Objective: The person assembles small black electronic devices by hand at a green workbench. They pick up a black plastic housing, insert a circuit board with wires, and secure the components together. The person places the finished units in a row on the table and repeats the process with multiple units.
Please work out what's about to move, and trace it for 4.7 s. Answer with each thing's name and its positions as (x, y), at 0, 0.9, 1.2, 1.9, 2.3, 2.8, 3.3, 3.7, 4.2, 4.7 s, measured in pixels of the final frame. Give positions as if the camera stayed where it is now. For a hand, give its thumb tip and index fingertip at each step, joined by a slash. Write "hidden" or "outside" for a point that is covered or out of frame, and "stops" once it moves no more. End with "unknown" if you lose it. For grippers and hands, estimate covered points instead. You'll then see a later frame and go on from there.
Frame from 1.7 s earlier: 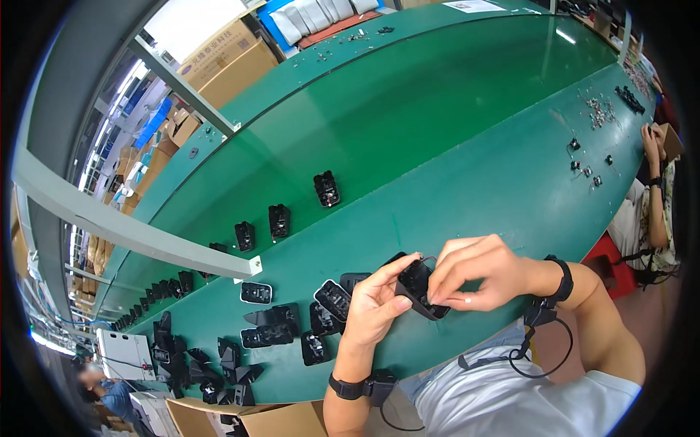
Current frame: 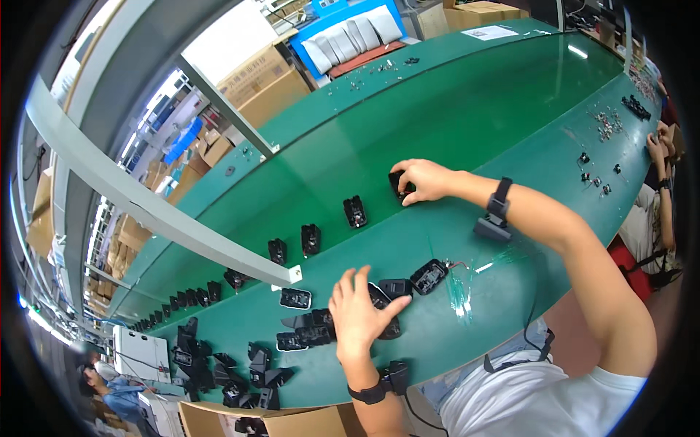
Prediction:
black plastic housing: (429, 276) (426, 271) (432, 272) (443, 269) (453, 269) (461, 270) (450, 264) (457, 264) (418, 181) (411, 185)
black plastic housing: (395, 287) (395, 287) (395, 287) (395, 287) (395, 287) (395, 287) (395, 287) (395, 287) (395, 287) (427, 284)
small circuit board with wires: hidden (449, 255) (459, 260) (466, 274) (463, 278) hidden hidden hidden hidden hidden
left hand: (406, 300)/(362, 268) (432, 282)/(415, 257) (444, 281)/(426, 255) (448, 290)/(425, 251) (447, 294)/(433, 254) (454, 294)/(444, 259) (448, 274)/(444, 255) (438, 268)/(421, 247) (414, 287)/(377, 268) (429, 297)/(413, 267)
right hand: (407, 205)/(406, 191) (454, 255)/(442, 249) (465, 260)/(453, 252) (471, 271)/(470, 262) (468, 279)/(469, 270) (470, 285)/(472, 278) (472, 294)/(465, 282) (475, 280)/(473, 280) (423, 204)/(420, 192) (476, 198)/(468, 170)

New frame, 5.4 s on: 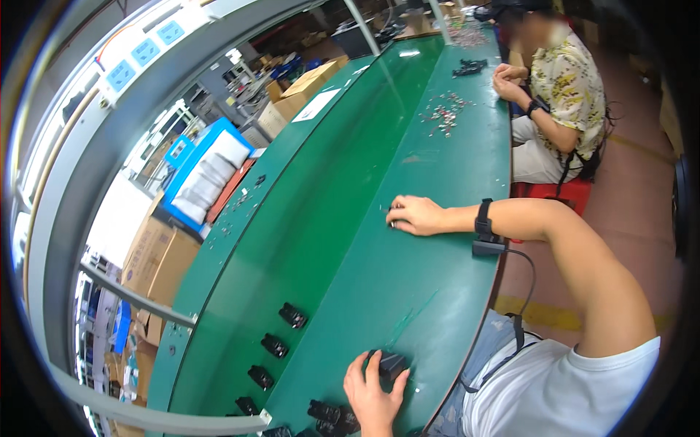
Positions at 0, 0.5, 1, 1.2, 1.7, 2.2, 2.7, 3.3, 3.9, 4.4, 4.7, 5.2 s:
black plastic housing: (390, 366) (337, 377) (342, 366) (346, 359) (346, 356) (351, 354) (351, 350) (343, 347) (345, 349) (348, 351) stops
bunch of wired circuit boards: (394, 217) (347, 330) (347, 324) stops
small circuit board with wires: hidden hidden (368, 333) (364, 331) (364, 348) (371, 353) (369, 345) (374, 348) (377, 356) hidden hidden hidden
left hand: (406, 371)/(378, 354) (370, 369)/(326, 363) (371, 372)/(347, 352) (378, 369)/(354, 349) (381, 372)/(354, 344) (391, 375)/(361, 341) (389, 374)/(359, 343) (371, 369)/(356, 341) (361, 371)/(367, 342) (334, 370)/(362, 350) (340, 366)/(368, 351) (370, 357)/(376, 375)
right hand: (397, 227)/(391, 222) (361, 336)/(349, 337) (374, 335)/(349, 324) (374, 329)/(354, 321) (378, 344)/(364, 345) (382, 345)/(371, 347) (378, 343)/(373, 338) (379, 344)/(374, 339) (386, 353)/(376, 351) (396, 366)/(377, 363) (394, 367)/(377, 363) (390, 347)/(388, 352)

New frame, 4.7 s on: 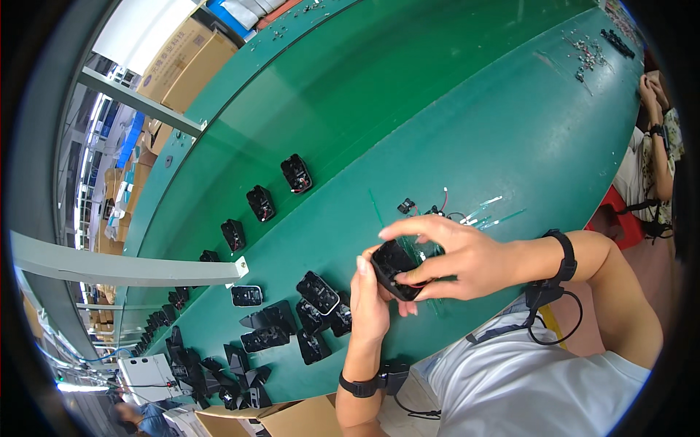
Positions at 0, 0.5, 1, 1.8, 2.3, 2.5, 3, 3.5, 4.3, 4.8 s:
black plastic housing: (398, 270) (408, 273) (386, 286) (329, 148) (301, 161) stops
black plastic housing: (317, 293) (317, 293) (317, 293) (319, 270) (394, 259) (388, 265) (405, 266) (404, 260) (402, 254) (410, 257)
small circuit board with wires: hidden hidden hidden hidden (419, 193) (426, 182) (420, 212) (418, 247) (412, 258) hidden
left hand: (353, 258)/(396, 250) (398, 264)/(388, 287) (402, 261)/(385, 287) (338, 262)/(308, 254) (415, 256)/(388, 229) (413, 267)/(384, 231) (420, 265)/(398, 231) (431, 271)/(380, 222) (427, 267)/(375, 219) (441, 268)/(388, 224)
right hand: (420, 297)/(406, 282) (435, 270)/(427, 273) (440, 270)/(432, 276) (347, 159)/(343, 147) (431, 198)/(410, 194) (437, 183)/(418, 181) (428, 211)/(419, 200) (431, 251)/(425, 244) (436, 274)/(423, 261) (445, 273)/(435, 264)

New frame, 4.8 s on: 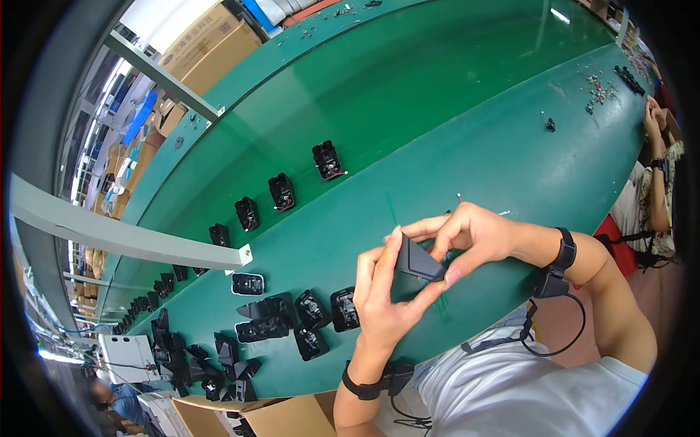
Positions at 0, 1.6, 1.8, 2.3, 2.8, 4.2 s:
black plastic housing: (417, 262) (364, 138) stops
black plastic housing: (346, 309) (346, 309) (357, 310) (421, 285) (441, 264) (432, 261)
small circuit board with wires: hidden (423, 229) (427, 228) (428, 256) (440, 273) hidden
left hand: (440, 278)/(397, 230) (374, 313)/(346, 274) (374, 316)/(342, 280) (415, 296)/(407, 254) (426, 299)/(402, 239) (419, 252)/(402, 220)
right hand: (446, 282)/(437, 273) (430, 232)/(421, 225) (432, 231)/(427, 226) (443, 262)/(438, 254) (450, 280)/(452, 272) (452, 275)/(443, 278)

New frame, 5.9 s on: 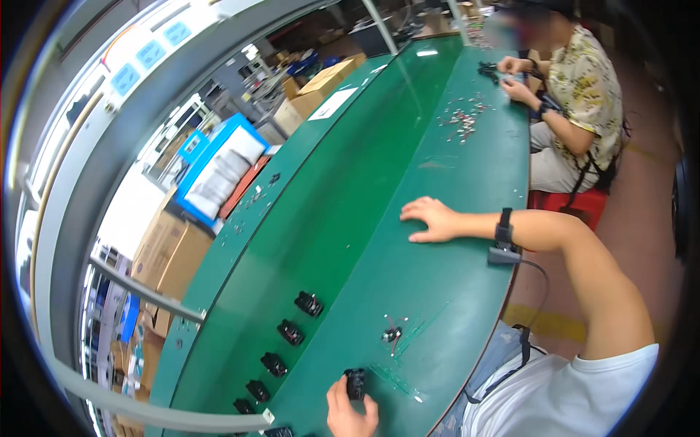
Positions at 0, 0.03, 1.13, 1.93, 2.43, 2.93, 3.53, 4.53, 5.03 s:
black plastic housing: (354, 383) (357, 383) (365, 376) (371, 376) (377, 373) (380, 373) (377, 363) (331, 273) (328, 271)
black plastic housing: outside outside outside outside outside outside outside (355, 430) (366, 426)
bunch of wired circuit boards: (393, 333) (393, 333) (393, 333) (393, 333) (393, 333) (393, 333) (393, 333) (393, 333) (390, 299)
small circuit board with wires: (413, 234) (413, 235) hidden hidden (412, 307) stops
left hand: (367, 395)/(346, 375) (368, 394)/(348, 375) (376, 369)/(370, 361) (361, 368)/(362, 352) (360, 366)/(375, 361) (354, 364)/(352, 349) (360, 364)/(357, 352) (362, 436)/(338, 432) (377, 422)/(355, 419)
right hand: (417, 231)/(413, 212) (412, 248)/(403, 233) (376, 358)/(367, 358) (391, 365)/(387, 363) (397, 376)/(388, 370) (413, 379)/(400, 377) (402, 364)/(399, 364) (355, 274)/(341, 266) (402, 304)/(385, 300)

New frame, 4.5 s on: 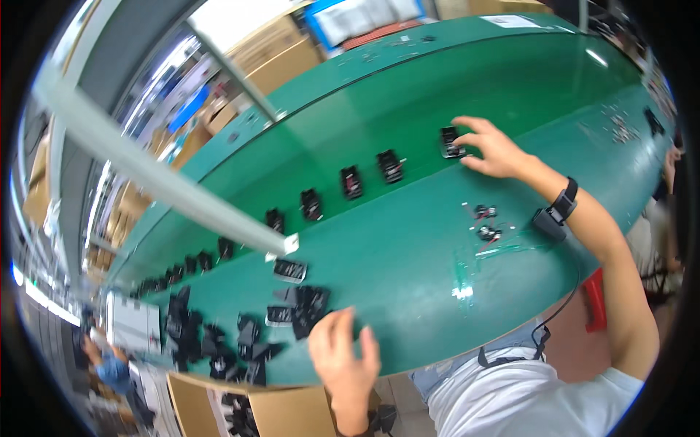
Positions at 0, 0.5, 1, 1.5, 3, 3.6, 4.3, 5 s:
black plastic housing: (357, 324) (370, 321) (449, 242) (463, 254) (476, 253) (483, 252) (489, 244) (483, 135)
bunch of wired circuit boards: (485, 212) (489, 210) (493, 201) (497, 190) stops
small circuit board with wires: hidden (483, 211) (476, 207) (479, 241) hidden hidden hidden hidden
left hand: (365, 330)/(348, 310) (380, 321)/(366, 305) (460, 259)/(435, 217) (459, 271)/(444, 231) (463, 274)/(455, 233) (478, 268)/(465, 231) (484, 255)/(469, 228) (341, 259)/(311, 252)
right hand: (467, 162)/(459, 144) (489, 223)/(478, 206) (479, 209)/(478, 207) (486, 240)/(486, 235) (496, 264)/(494, 252) (506, 269)/(499, 262) (507, 244)/(495, 253) (487, 157)/(485, 145)

